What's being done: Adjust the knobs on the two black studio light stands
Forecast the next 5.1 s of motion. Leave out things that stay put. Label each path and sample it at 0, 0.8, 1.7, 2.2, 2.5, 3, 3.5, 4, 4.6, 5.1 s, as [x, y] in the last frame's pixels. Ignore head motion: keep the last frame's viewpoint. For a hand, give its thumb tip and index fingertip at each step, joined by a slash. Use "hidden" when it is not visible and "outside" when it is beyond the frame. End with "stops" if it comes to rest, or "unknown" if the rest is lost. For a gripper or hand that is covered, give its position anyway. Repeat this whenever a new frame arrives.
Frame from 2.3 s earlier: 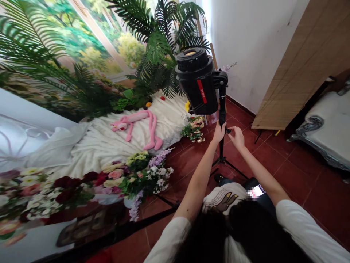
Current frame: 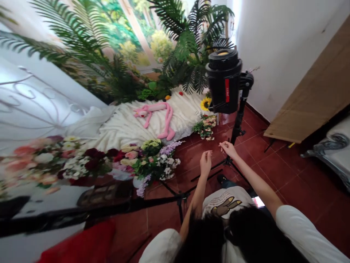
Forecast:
black light stand with round studio light and cable: [82, 215] [82, 215] [69, 207] [68, 207] [74, 202] [73, 203] [55, 217] [75, 202] [98, 201] [103, 198]
left hand: [209, 152]/[211, 152] [114, 215]/[114, 209] [111, 209]/[123, 198] stops
right hand: [219, 143]/[220, 147] [143, 181]/[153, 182] [130, 191]/[131, 190] [136, 188]/[135, 190] [136, 186]/[138, 190] [132, 192]/[130, 192] [75, 235]/[62, 208] [44, 233]/[45, 208] [99, 223]/[92, 207] [144, 196]/[134, 190]

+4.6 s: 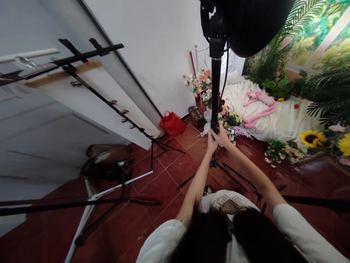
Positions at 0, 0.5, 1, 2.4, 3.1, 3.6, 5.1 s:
black light stand with red-striped studio light: [335, 204] [335, 204] [335, 204] [335, 204] [335, 204] [335, 204] outside
black light stand with round studio light and cable: [214, 121] [214, 121] [214, 121] [214, 122] [214, 123] [225, 143] [225, 143]
left hand: [219, 135]/[215, 130] [219, 133]/[215, 133] [219, 134]/[215, 132] [219, 134]/[215, 131] [218, 134]/[214, 131] [240, 157]/[239, 156] outside
right hand: [209, 130]/[212, 121] [224, 142]/[223, 133] [221, 133]/[217, 127] [219, 127]/[218, 127] [221, 126]/[221, 131] [264, 165]/[262, 164] outside/[338, 214]

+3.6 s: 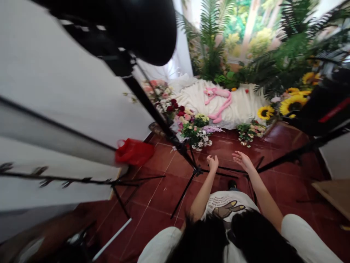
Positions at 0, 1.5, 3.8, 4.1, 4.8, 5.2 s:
black light stand with red-striped studio light: [312, 146] [313, 144] [320, 141] [326, 138] [344, 129] [332, 132]
left hand: [217, 154]/[216, 154] [302, 151]/[300, 151] stops
right hand: [238, 152]/[236, 152] [305, 163]/[295, 164] [307, 137]/[310, 135] [313, 132]/[314, 131] [340, 130]/[348, 124] [301, 174]/[300, 167]

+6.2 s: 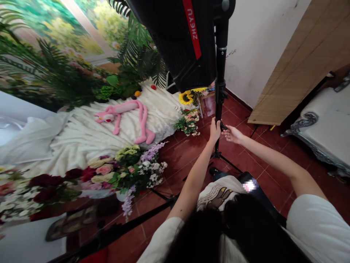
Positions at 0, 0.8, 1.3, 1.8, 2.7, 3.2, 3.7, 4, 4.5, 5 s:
black light stand with red-striped studio light: [220, 94] [219, 92] [219, 91] [220, 91] [200, 160] stops
black light stand with round studio light and cable: [112, 234] [112, 234] [112, 234] [112, 234] [112, 234] outside outside outside outside outside
left hand: [219, 120]/[220, 118] [219, 120]/[220, 118] [219, 120]/[220, 119] [219, 122]/[218, 118] [126, 220]/[136, 211] [95, 237]/[94, 233] [95, 240]/[97, 231] [96, 238]/[97, 231] [94, 240]/[96, 230] [92, 242]/[95, 231]
right hand: [226, 126]/[223, 132] [224, 123]/[224, 132] [226, 123]/[226, 136] [225, 125]/[221, 136] [165, 193]/[167, 195] [99, 218]/[112, 220] [86, 230]/[104, 223] [94, 224]/[105, 222] [105, 226]/[98, 223] [109, 215]/[110, 215]

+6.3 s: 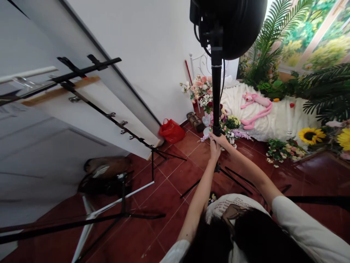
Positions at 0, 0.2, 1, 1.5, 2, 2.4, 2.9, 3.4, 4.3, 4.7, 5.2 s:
black light stand with red-striped studio light: [335, 202] [335, 202] [335, 202] [335, 202] [335, 202] [335, 202] [335, 202] [335, 202] [335, 202] [335, 202] outside
black light stand with round studio light and cable: [217, 126] [217, 122] [215, 111] [215, 112] [216, 112] [215, 112] [215, 112] [216, 112] [237, 146] stops
left hand: [217, 140]/[215, 134] [217, 140]/[215, 135] [217, 139]/[216, 137] [216, 139]/[216, 137] [217, 139]/[216, 137] [217, 139]/[216, 136] [217, 139]/[217, 136] [217, 139]/[216, 136] [261, 162]/[261, 164] [332, 181]/[333, 182] outside
right hand: [208, 133]/[212, 133] [208, 127]/[211, 128] [220, 136]/[220, 130] [223, 138]/[219, 134] [221, 133]/[220, 131] [220, 134]/[219, 133] [224, 128]/[222, 132] [221, 127]/[220, 133] [280, 175]/[278, 176] [323, 204]/[321, 201] outside

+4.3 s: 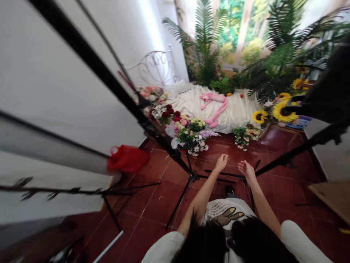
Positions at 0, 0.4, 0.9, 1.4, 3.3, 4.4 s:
black light stand with red-striped studio light: [328, 134] [328, 134] [324, 136] [327, 134] [319, 140] [310, 147]
left hand: [227, 155]/[228, 157] [274, 150]/[275, 150] [294, 150]/[295, 156] [296, 150]/[294, 156] [287, 143]/[297, 152] [288, 143]/[297, 156]
right hand: [243, 161]/[242, 162] [275, 169]/[273, 168] [294, 165]/[295, 168] [293, 165]/[295, 167] [301, 137]/[313, 133] [293, 173]/[297, 167]

